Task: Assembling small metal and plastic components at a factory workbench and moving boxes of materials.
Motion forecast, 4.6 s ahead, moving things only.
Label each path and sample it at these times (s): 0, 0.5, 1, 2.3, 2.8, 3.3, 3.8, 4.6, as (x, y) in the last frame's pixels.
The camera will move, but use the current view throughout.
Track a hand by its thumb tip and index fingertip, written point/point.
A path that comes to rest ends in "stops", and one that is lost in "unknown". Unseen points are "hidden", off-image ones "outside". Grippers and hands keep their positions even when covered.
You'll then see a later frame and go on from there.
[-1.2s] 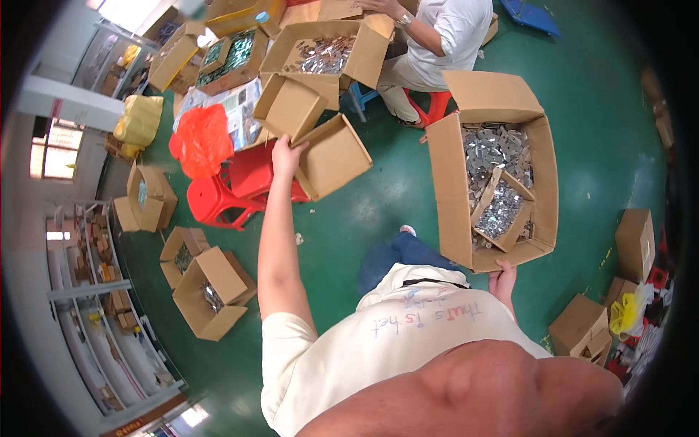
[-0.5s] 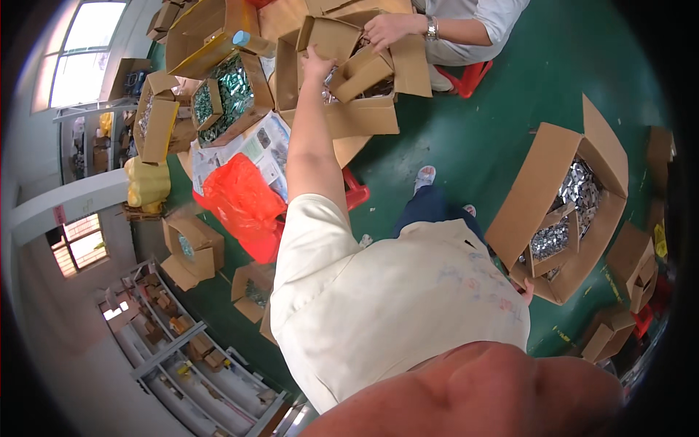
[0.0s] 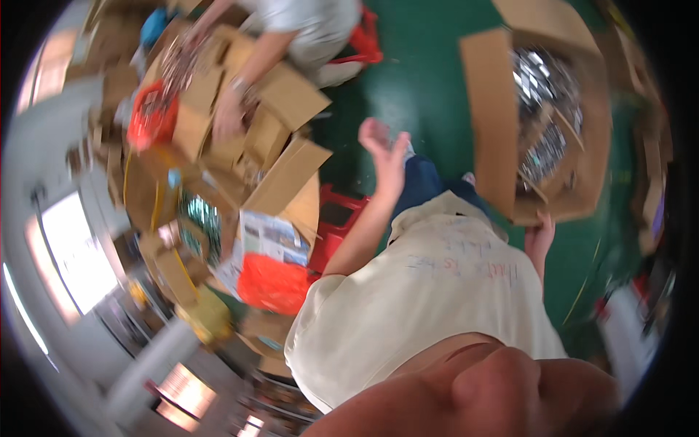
large cardboard box of silver metal strips: (537, 122) (538, 133) (526, 126) (535, 134) (534, 143) (560, 133) (620, 173) (641, 221)
small cardboard tray of small silver parts: (544, 154) (550, 165) (527, 154) (528, 161) (524, 167) (550, 162) (609, 192) (621, 228)
left hand: (405, 136)/(369, 119) (511, 148)/(492, 123) (485, 140)/(486, 127) (485, 147)/(488, 132) (483, 147)/(485, 144) (515, 138)/(516, 129) (585, 167)/(588, 147) (622, 215)/(628, 193)
right hand: (539, 213)/(542, 204) (535, 214)/(542, 203) (526, 210)/(537, 211) (477, 357)/(483, 374) (486, 318)/(495, 324) (523, 297)/(531, 300) (603, 242)/(610, 244) (624, 250)/(625, 253)

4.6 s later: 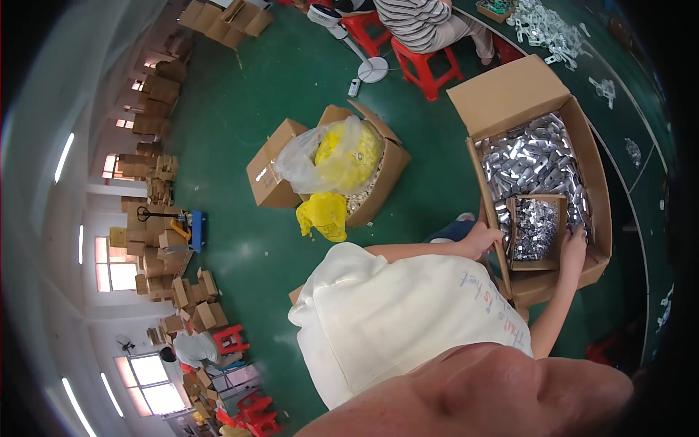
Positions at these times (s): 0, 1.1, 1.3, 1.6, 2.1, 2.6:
large cardboard box of silver metal strips: (535, 188) (546, 160) (556, 162) (570, 166) (582, 150) (617, 143)
small cardboard tray of small silver parts: (536, 231) (615, 207) (644, 230) (655, 230) (657, 204) hidden
left hand: (500, 238)/(491, 204) (518, 198)/(514, 181) (533, 204)/(525, 188) (551, 211)/(546, 202) (569, 201)/(562, 189) (605, 185)/(599, 165)
right hand: (570, 229)/(579, 224) (619, 238)/(617, 243) (644, 256)/(643, 261) (656, 248)/(654, 254) (663, 219)/(662, 220) (664, 206)/(663, 211)

